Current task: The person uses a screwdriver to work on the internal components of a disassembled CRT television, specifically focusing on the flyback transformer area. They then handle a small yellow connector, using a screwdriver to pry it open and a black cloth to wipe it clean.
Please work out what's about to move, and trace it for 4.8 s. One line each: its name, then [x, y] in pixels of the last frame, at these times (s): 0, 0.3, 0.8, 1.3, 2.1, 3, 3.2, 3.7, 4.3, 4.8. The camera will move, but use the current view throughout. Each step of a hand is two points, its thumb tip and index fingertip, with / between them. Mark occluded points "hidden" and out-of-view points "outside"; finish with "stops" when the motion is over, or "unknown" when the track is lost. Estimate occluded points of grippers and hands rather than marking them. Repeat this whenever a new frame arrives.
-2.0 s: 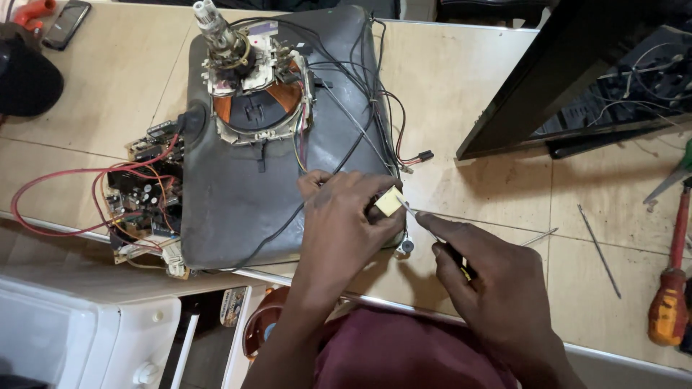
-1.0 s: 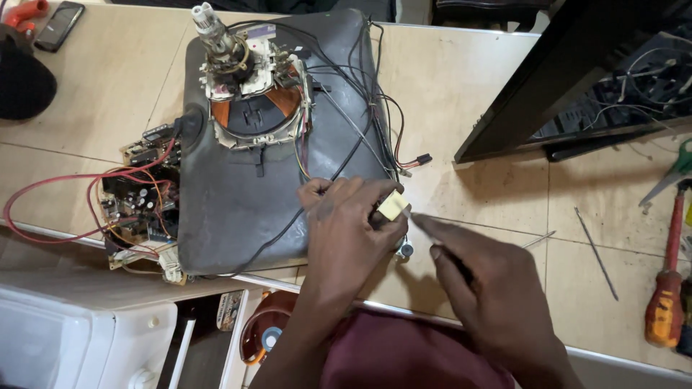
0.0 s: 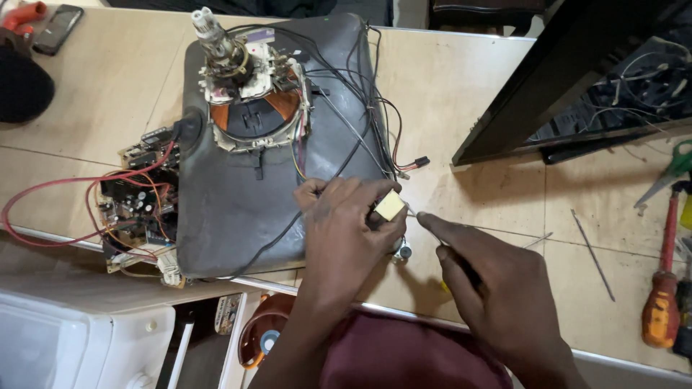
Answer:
thin metal needle file: [425, 224] [422, 220] [419, 228] [422, 234] [418, 222] [419, 221] [421, 205] [421, 214] stops
left hand: [404, 215]/[397, 188] [410, 219]/[401, 190] [409, 221]/[400, 192] [409, 228]/[400, 192] [409, 218]/[398, 189] stops

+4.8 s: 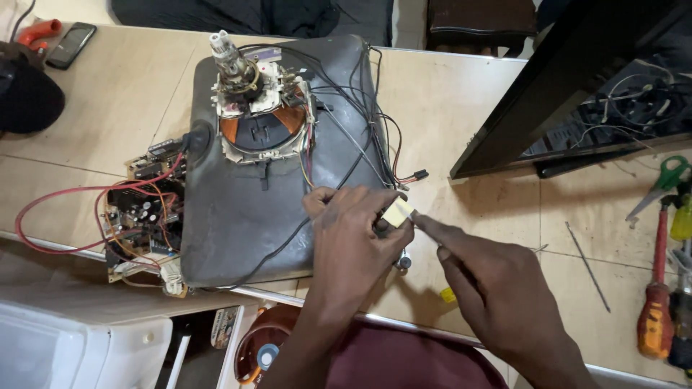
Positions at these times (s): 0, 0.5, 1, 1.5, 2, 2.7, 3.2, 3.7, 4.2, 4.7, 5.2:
small yellow wired connector: [397, 213] [394, 212] [396, 214] [392, 216] [391, 215] [290, 236] [345, 249] [378, 258] [378, 253] stops
thin metal needle file: [415, 221] [415, 215] [415, 222] [414, 220] [414, 220] [444, 245] [413, 256] [415, 274] [396, 269] [395, 272] [390, 276]
left hand: [411, 223]/[401, 198] [413, 224]/[399, 202] [414, 223]/[399, 201] [408, 225]/[397, 197] [409, 225]/[396, 198] [302, 251]/[306, 211] [335, 275]/[336, 237] [362, 260]/[380, 233] stops
right hand: [445, 264]/[419, 219] [448, 262]/[422, 213] [445, 262]/[420, 215] [444, 260]/[419, 213] [444, 264]/[418, 216] [452, 273]/[443, 227] [429, 287]/[412, 247] [424, 294]/[397, 254] [426, 301]/[399, 267] [427, 306]/[398, 269] [424, 313]/[392, 275]

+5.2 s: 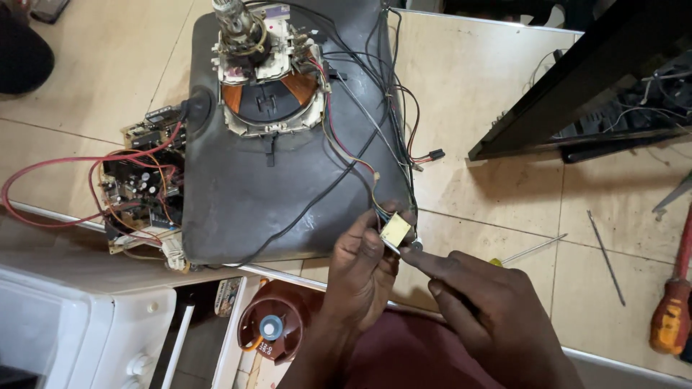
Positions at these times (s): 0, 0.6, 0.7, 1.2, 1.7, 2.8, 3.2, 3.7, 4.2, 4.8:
small yellow wired connector: [396, 229] [391, 231] [392, 230] [389, 230] [389, 229] [392, 229] [392, 230] [387, 234] [384, 237] [382, 236]
thin metal needle file: [404, 256] [410, 247] [405, 250] [407, 247] [402, 252] [399, 253] [398, 252] [407, 241] [400, 239] [398, 236]
left hand: [374, 234]/[395, 206] [369, 235]/[395, 207] [372, 234]/[395, 207] [369, 232]/[393, 204] [369, 233]/[392, 205] [369, 232]/[393, 205] [367, 232]/[394, 207] [364, 231]/[396, 210] [361, 235]/[392, 210] [358, 235]/[391, 212]
right hand: [439, 296]/[407, 255] [439, 291]/[413, 252] [438, 294]/[409, 255] [438, 292]/[408, 252] [437, 290]/[405, 252] [436, 292]/[404, 250] [432, 294]/[402, 252] [438, 287]/[407, 247] [440, 257]/[403, 234] [449, 259]/[403, 239]

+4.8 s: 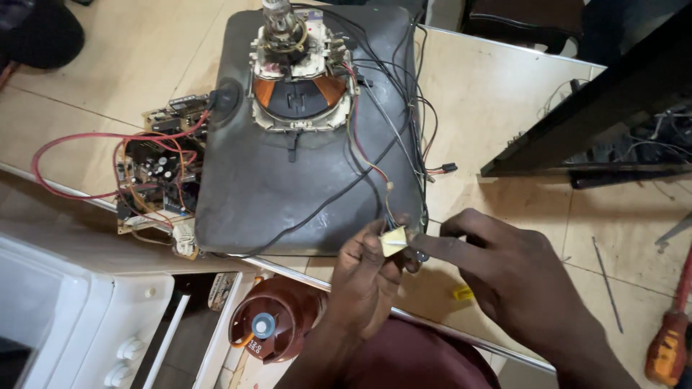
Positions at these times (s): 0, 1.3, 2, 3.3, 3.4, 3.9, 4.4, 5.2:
thin metal needle file: [411, 242] [407, 244] [412, 245] [401, 254] [401, 250] [413, 249] [413, 248] [421, 235]
left hand: [372, 238]/[404, 219] [371, 241]/[387, 236] [367, 242]/[407, 223] [371, 239]/[395, 208] stops
right hand: [459, 268]/[415, 245] [460, 277]/[410, 245] [461, 272]/[417, 249] [446, 294]/[411, 256] [447, 296]/[408, 257] [450, 295]/[414, 255] [453, 299]/[421, 254] [457, 294]/[429, 253]

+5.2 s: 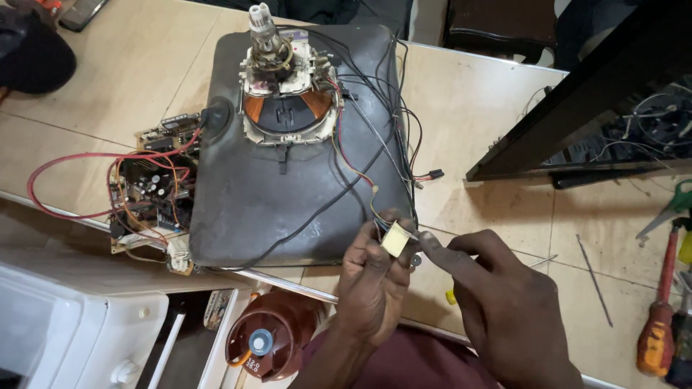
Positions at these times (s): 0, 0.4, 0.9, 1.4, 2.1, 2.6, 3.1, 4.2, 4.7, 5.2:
small yellow wired connector: [396, 240] [397, 239] [395, 239] [394, 240] [384, 257] [383, 253] [408, 236] [381, 240] stops
thin metal needle file: [418, 240] [417, 236] [414, 249] [417, 242] [545, 240] [571, 243] stops
black cloth: hidden hidden hidden hidden outside outside outside [436, 261] [424, 252] [419, 252]
left hand: [375, 249]/[393, 216] [376, 249]/[393, 214] [378, 247]/[393, 214] [375, 244]/[394, 215] [363, 259]/[388, 242] [372, 254]/[384, 234] [401, 216]/[416, 215] [374, 205]/[418, 188] [390, 214]/[423, 176] [388, 219]/[408, 183]
right hand: [456, 295]/[426, 255] [454, 289]/[424, 249] [453, 290]/[423, 251] [457, 291]/[426, 255] [612, 242]/[620, 221] outside [649, 254]/[673, 222] [410, 277]/[401, 253] [385, 265]/[373, 252] [409, 263]/[409, 233]

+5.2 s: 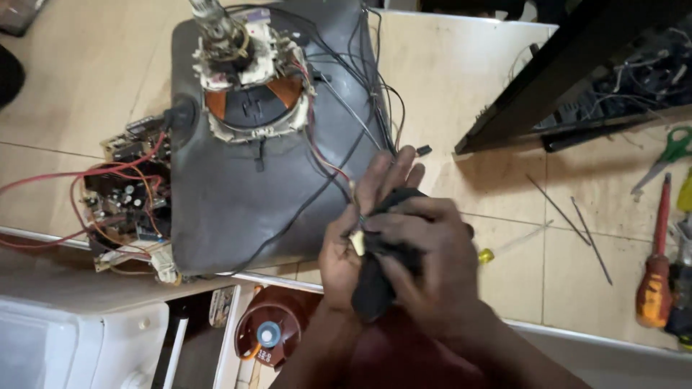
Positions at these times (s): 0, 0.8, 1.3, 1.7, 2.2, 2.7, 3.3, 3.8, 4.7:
small yellow wired connector: [357, 242] [366, 245] [366, 242] [361, 228] hidden hidden [376, 241] [365, 245] [350, 251]
black cloth: [389, 254] [396, 255] [394, 257] [438, 262] [372, 265] [375, 255] [415, 225] [393, 248] [456, 268]
left hand: [361, 217]/[379, 178] [362, 198]/[380, 151] [366, 214]/[376, 150] [352, 202]/[370, 143] [366, 206]/[377, 153] [358, 199]/[389, 161] [374, 214]/[401, 169] [371, 209]/[391, 159] [362, 262]/[365, 232]
right hand: [387, 259]/[383, 230] [386, 257]/[387, 221] [376, 257]/[375, 234] [423, 261]/[454, 226] [369, 289]/[361, 234] [383, 259]/[376, 233] [425, 236]/[399, 200] [382, 257]/[366, 232] [479, 258]/[470, 224]

